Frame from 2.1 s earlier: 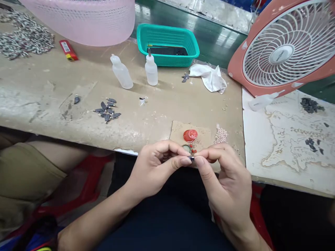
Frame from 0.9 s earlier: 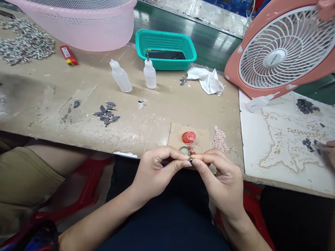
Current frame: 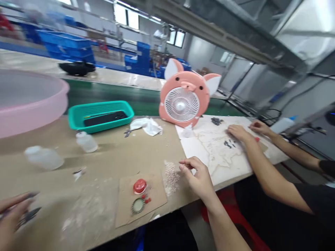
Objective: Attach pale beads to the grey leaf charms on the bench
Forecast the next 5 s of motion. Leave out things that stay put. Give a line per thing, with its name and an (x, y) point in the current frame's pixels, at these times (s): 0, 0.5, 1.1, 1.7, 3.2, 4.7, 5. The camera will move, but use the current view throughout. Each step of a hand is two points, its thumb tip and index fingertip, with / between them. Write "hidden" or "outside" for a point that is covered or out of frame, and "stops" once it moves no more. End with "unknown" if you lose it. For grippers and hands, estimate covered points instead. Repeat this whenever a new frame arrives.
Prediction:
bunch of grey leaf charms: (229, 144) (228, 140) (228, 160) (227, 201) (107, 196) (105, 200) (105, 200)
pale bead: hidden hidden hidden hidden hidden (180, 193) (162, 217)
right hand: (182, 165)/(180, 163) (227, 138)/(231, 137) (220, 138)/(222, 135) (220, 192)/(219, 190) (182, 192)/(179, 187) (183, 194)/(180, 194) (165, 218)/(163, 220)

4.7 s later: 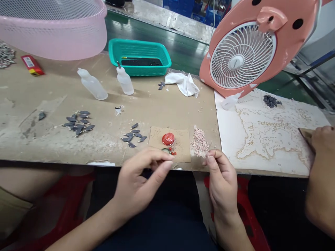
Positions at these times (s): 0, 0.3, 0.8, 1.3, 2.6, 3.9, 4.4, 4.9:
grey leaf charm: hidden hidden hidden hidden (132, 148) (144, 167) (157, 174) (158, 178)
pale bead: (206, 156) (188, 169) (178, 167) (181, 176) (173, 146) (172, 149) (166, 172) (160, 177)
left hand: (167, 160)/(171, 159) (187, 168)/(187, 173) (178, 164)/(177, 174) (181, 175)/(176, 179) (129, 148)/(127, 148) (143, 169)/(141, 160) (155, 176)/(152, 166) (157, 179)/(152, 174)
right hand: (209, 158)/(205, 157) (190, 170)/(188, 172) (182, 169)/(179, 165) (182, 174)/(182, 164) (177, 148)/(175, 151) (172, 147)/(174, 159) (169, 168)/(168, 173) (164, 177)/(162, 182)

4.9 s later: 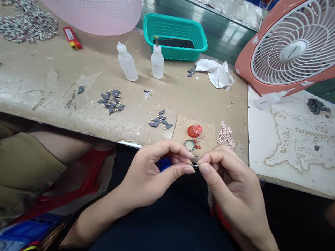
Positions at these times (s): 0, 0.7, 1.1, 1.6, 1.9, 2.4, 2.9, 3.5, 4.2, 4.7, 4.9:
grey leaf charm: (195, 166) (193, 167) (189, 164) (134, 114) (133, 116) (132, 120) stops
grey leaf charm: hidden hidden hidden hidden hidden hidden hidden hidden (149, 124) (155, 130) (158, 133)
pale bead: hidden hidden hidden (226, 152) (226, 152) (208, 163) (200, 164) (204, 135) (197, 130) (195, 131) (194, 130)
left hand: (193, 167)/(191, 161) (191, 167)/(186, 165) (187, 164)/(185, 164) (134, 114)/(133, 110) (166, 133)/(168, 128) (213, 164)/(207, 172) (201, 158)/(195, 173) (148, 127)/(151, 124) (146, 127)/(144, 126) (149, 133)/(152, 130) (153, 136)/(154, 134)
right hand: (201, 166)/(199, 171) (199, 168)/(198, 172) (195, 164)/(192, 169) (230, 156)/(228, 153) (229, 155)/(226, 157) (211, 168)/(210, 164) (203, 166)/(200, 163) (207, 135)/(207, 140) (200, 131)/(201, 134) (198, 131)/(200, 135) (198, 131)/(199, 135)

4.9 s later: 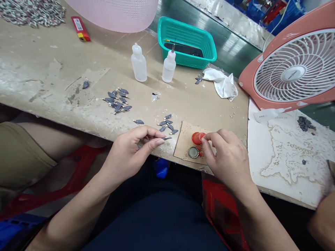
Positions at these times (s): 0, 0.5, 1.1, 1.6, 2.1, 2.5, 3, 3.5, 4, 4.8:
grey leaf charm: (167, 138) (195, 162) (193, 159) (201, 168) (203, 172) (201, 172) (200, 174) (197, 172) (197, 169) (142, 113)
pale bead: (202, 138) (219, 155) (206, 156) (217, 170) (209, 173) (207, 174) hidden hidden hidden hidden
left hand: (162, 141)/(163, 138) (192, 159)/(191, 162) (192, 158)/(191, 159) (200, 166)/(198, 169) (202, 171)/(201, 174) (202, 172)/(201, 176) (199, 173)/(200, 177) (197, 171)/(197, 175) (198, 168)/(199, 171) (149, 117)/(144, 110)
right hand: (205, 139)/(206, 143) (222, 153)/(218, 159) (209, 160)/(209, 161) (221, 170)/(219, 173) (212, 173)/(210, 174) (211, 174)/(209, 177) (208, 175)/(207, 182) (205, 173)/(199, 175) (206, 171)/(201, 172) (229, 162)/(226, 157)

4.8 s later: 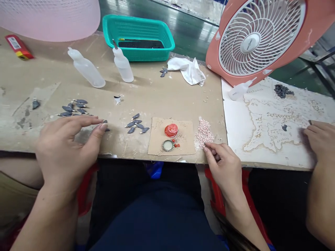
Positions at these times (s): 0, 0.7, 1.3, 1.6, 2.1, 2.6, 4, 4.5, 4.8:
grey leaf charm: hidden hidden hidden hidden hidden (132, 131) (149, 150) (158, 163) (156, 165)
pale bead: (204, 146) (198, 153) (190, 169) (178, 165) (171, 166) (178, 135) (184, 146) (173, 163) (167, 163)
left hand: (102, 124)/(99, 119) (139, 139)/(140, 135) (190, 171)/(191, 176) (180, 164)/(176, 177) (172, 161)/(168, 177) (133, 133)/(130, 132) (150, 151)/(150, 148) (163, 164)/(163, 158) (165, 167)/(163, 161)
right hand: (207, 149)/(204, 145) (202, 156)/(199, 153) (193, 171)/(191, 171) (185, 176)/(179, 167) (174, 166)/(171, 168) (179, 136)/(180, 141) (186, 148)/(187, 151) (178, 162)/(176, 165) (173, 165)/(170, 167)

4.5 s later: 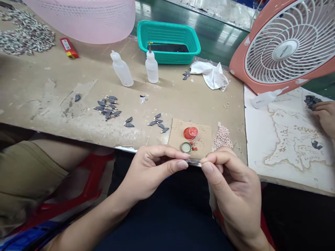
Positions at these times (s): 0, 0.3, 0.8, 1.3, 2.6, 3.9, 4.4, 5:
grey leaf charm: (192, 162) (191, 164) (191, 163) (191, 165) hidden (133, 122) stops
pale bead: hidden hidden hidden hidden (221, 152) (204, 166) (197, 170) (199, 134)
left hand: (189, 164)/(192, 158) (190, 167)/(193, 161) (191, 167)/(193, 162) (191, 167)/(194, 165) (156, 125)/(155, 118) (208, 167)/(202, 177) (198, 170)/(191, 180) (163, 132)/(163, 131)
right hand: (205, 164)/(203, 167) (198, 166)/(197, 167) (198, 167)/(196, 169) (196, 167)/(194, 169) (224, 154)/(222, 155) (206, 173)/(206, 168) (199, 170)/(197, 172) (202, 135)/(201, 139)

